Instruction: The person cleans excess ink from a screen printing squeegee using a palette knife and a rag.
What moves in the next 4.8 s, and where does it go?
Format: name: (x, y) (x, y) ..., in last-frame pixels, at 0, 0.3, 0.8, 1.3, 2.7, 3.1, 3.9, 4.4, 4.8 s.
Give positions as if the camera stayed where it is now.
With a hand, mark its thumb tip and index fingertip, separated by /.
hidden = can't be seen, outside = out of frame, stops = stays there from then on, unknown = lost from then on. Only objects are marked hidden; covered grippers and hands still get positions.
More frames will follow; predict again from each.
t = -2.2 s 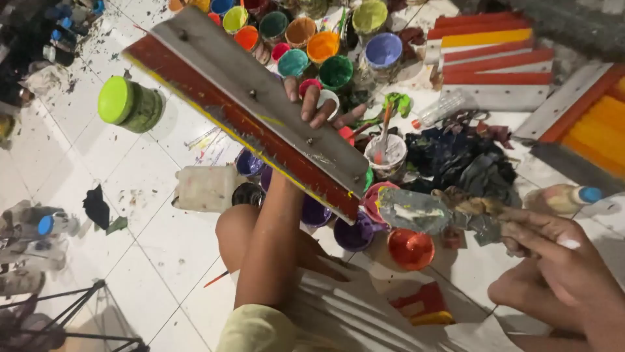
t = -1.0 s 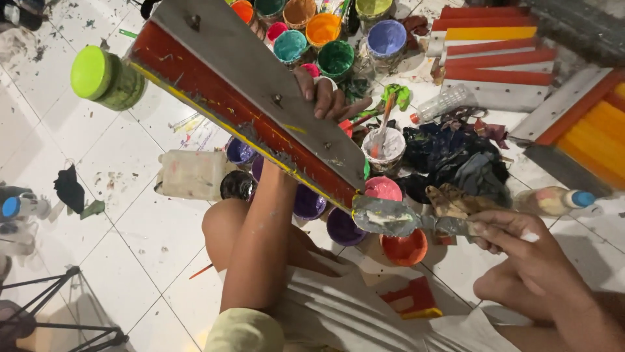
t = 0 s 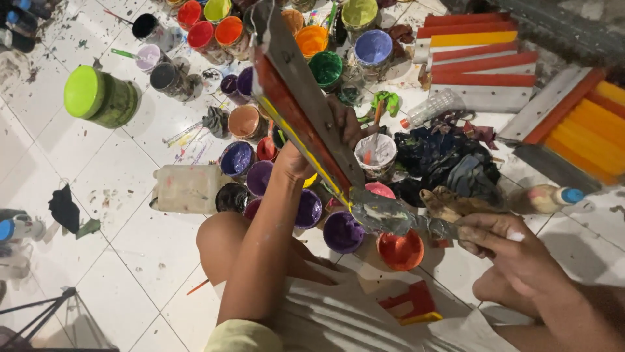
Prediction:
metal squeegee with red rubber blade: (303, 112) (317, 111) (349, 132) (381, 151) (316, 92) (338, 95) (390, 121) (379, 117) (276, 86)
ink-stained palette knife: (414, 221) (413, 222) (419, 215) (448, 168) (457, 173) (465, 169) (495, 146) (572, 110) (459, 161)
left hand: (318, 142)/(338, 129) (343, 131)/(337, 139) (358, 154)/(359, 148) (373, 159)/(386, 138) (305, 101)/(302, 91) (330, 107)/(322, 92) (374, 130)/(370, 113) (373, 130)/(361, 111) (277, 108)/(262, 102)
right hand: (464, 232)/(457, 236) (465, 233)/(458, 231) (457, 233)/(446, 229) (477, 211)/(485, 220) (554, 205)/(529, 192) (554, 202)/(531, 192) (567, 187)/(554, 177) (620, 163)/(617, 169) (506, 192)/(504, 192)

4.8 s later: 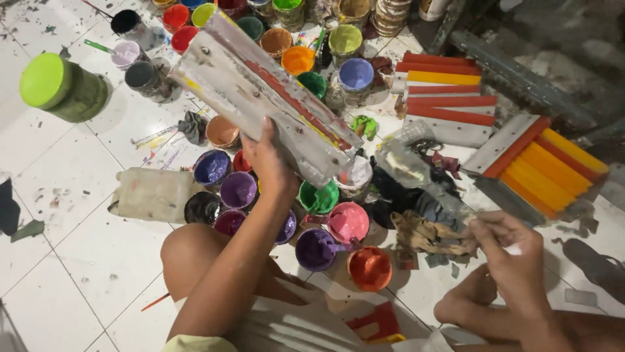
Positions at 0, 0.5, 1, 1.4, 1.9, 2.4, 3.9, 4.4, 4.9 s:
metal squeegee with red rubber blade: (266, 100) (269, 100) (293, 105) (319, 120) (323, 118) (337, 126) (305, 114) (295, 108) (313, 104)
ink-stained palette knife: (432, 189) (412, 183) (410, 185) (410, 184) (411, 184) (415, 180) (413, 191) stops
left hand: (265, 121)/(249, 113) (273, 125)/(255, 116) (305, 136)/(287, 121) (329, 151)/(295, 149) (338, 153)/(317, 139) (353, 156)/(339, 145) (307, 134)/(296, 122) (303, 131)/(269, 134) (327, 141)/(287, 134)
right hand: (471, 220)/(469, 220) (451, 220)/(450, 217) (447, 220)/(447, 218) (445, 222)/(446, 220) (442, 219)/(441, 221) (446, 217)/(443, 220) (454, 225)/(451, 221) (449, 223)/(445, 216) (450, 223)/(447, 218)

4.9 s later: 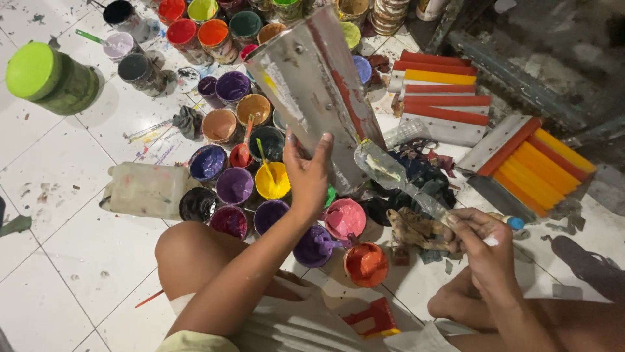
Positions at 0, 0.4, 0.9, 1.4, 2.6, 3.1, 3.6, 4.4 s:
metal squeegee with red rubber blade: (314, 100) (345, 110) (376, 130) (379, 145) (351, 146) (338, 132) (322, 118) (294, 112)
ink-stained palette knife: (408, 188) (414, 184) (430, 176) (426, 171) (432, 162) (435, 157) (417, 164) (411, 166)
left hand: (329, 137)/(288, 130) (349, 148)/(335, 138) (368, 162)/(354, 138) (371, 166)/(360, 148) (339, 149)/(326, 136) (330, 140)/(304, 126) (317, 131)/(299, 114) (284, 118)/(275, 104)
right hand: (448, 220)/(445, 214) (452, 220)/(449, 214) (464, 215)/(459, 219) (454, 221)/(453, 216) (464, 197)/(459, 192) (466, 192)/(461, 187) (445, 201)/(440, 199) (445, 205)/(441, 200)

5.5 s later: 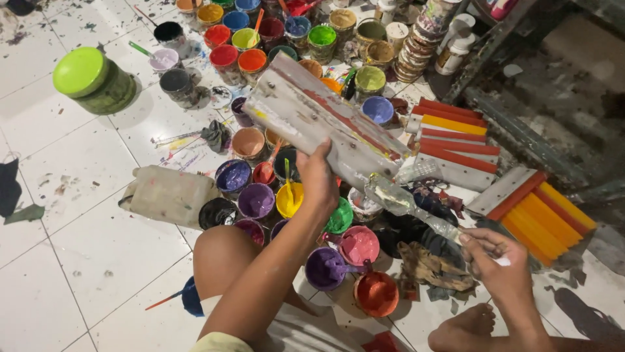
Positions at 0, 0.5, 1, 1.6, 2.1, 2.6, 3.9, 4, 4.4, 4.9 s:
metal squeegee with red rubber blade: (327, 122) (332, 118) (351, 127) (357, 127) (369, 129) (367, 120) (313, 107) (313, 105) (319, 115) (322, 124)
ink-stained palette knife: (417, 212) (408, 205) (396, 183) (388, 186) (389, 176) (430, 162) (450, 197) (452, 196) (452, 183) (447, 181)
left hand: (328, 140)/(316, 129) (334, 141)/(325, 137) (350, 169)/(340, 141) (353, 190)/(334, 144) (363, 172)/(354, 146) (367, 146)/(353, 128) (306, 120)/(292, 107) (307, 120)/(293, 108) (311, 124)/(300, 111) (314, 129)/(307, 118)
right hand: (462, 239)/(458, 237) (452, 232)/(448, 231) (444, 217)/(439, 206) (432, 223)/(429, 217) (435, 217)/(431, 214) (465, 211)/(463, 206) (489, 234)/(486, 228) (489, 231)/(486, 228) (489, 223)/(488, 213) (478, 213)/(477, 206)

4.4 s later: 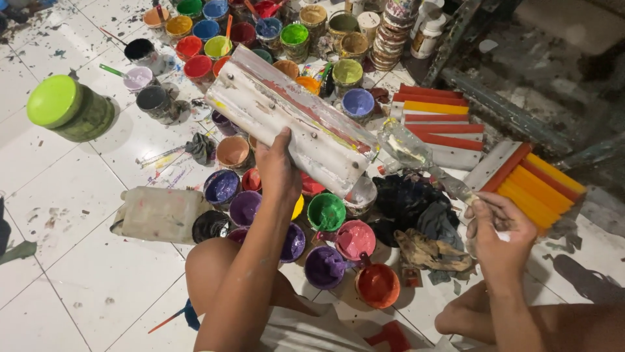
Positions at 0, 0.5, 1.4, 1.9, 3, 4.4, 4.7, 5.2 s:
metal squeegee with red rubber blade: (293, 119) (298, 127) (302, 132) (302, 123) (288, 119) (308, 119) (298, 120) (250, 123)
ink-stained palette knife: (435, 170) (429, 169) (431, 176) (435, 175) (412, 199) (414, 204) (457, 203) (391, 220)
left hand: (285, 129)/(274, 117) (290, 133)/(283, 123) (295, 136)/(285, 125) (301, 134)/(293, 123) (282, 135)/(274, 130) (312, 143)/(303, 130) (286, 126)/(290, 111) (247, 126)/(250, 122)
right hand: (475, 206)/(473, 196) (463, 197)/(462, 190) (465, 207)/(461, 201) (474, 210)/(474, 201) (459, 226)/(456, 219) (467, 236)/(463, 226) (505, 238)/(499, 231) (444, 249)/(439, 238)

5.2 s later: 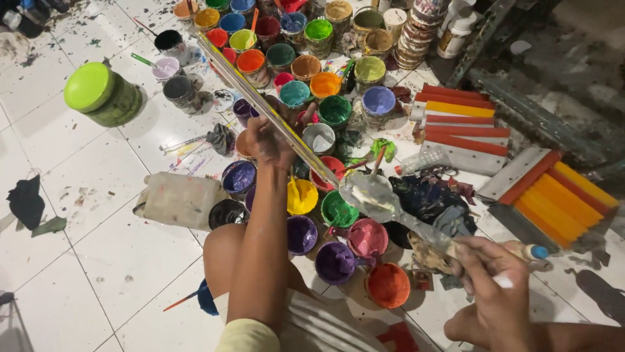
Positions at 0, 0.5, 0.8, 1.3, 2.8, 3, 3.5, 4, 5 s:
metal squeegee with red rubber blade: (270, 112) (277, 105) (288, 108) (307, 116) (338, 129) (336, 129) (247, 140) (230, 143) (267, 126)
ink-stained palette knife: (405, 218) (400, 213) (402, 208) (401, 201) (418, 164) (433, 148) (391, 243) (375, 256) (366, 245)
left hand: (267, 116)/(270, 112) (278, 119)/(283, 94) (289, 123)/(291, 100) (306, 128)/(307, 111) (331, 137)/(335, 121) (329, 135)/(334, 124) (258, 117)/(271, 128) (235, 118)/(259, 129) (270, 132)/(298, 140)
right hand: (458, 251)/(454, 239) (449, 243)/(445, 235) (451, 240)/(449, 230) (444, 233)/(440, 227) (452, 214)/(450, 214) (464, 205)/(459, 205) (440, 255)/(434, 252) (421, 268)/(414, 265) (411, 262)/(405, 258)

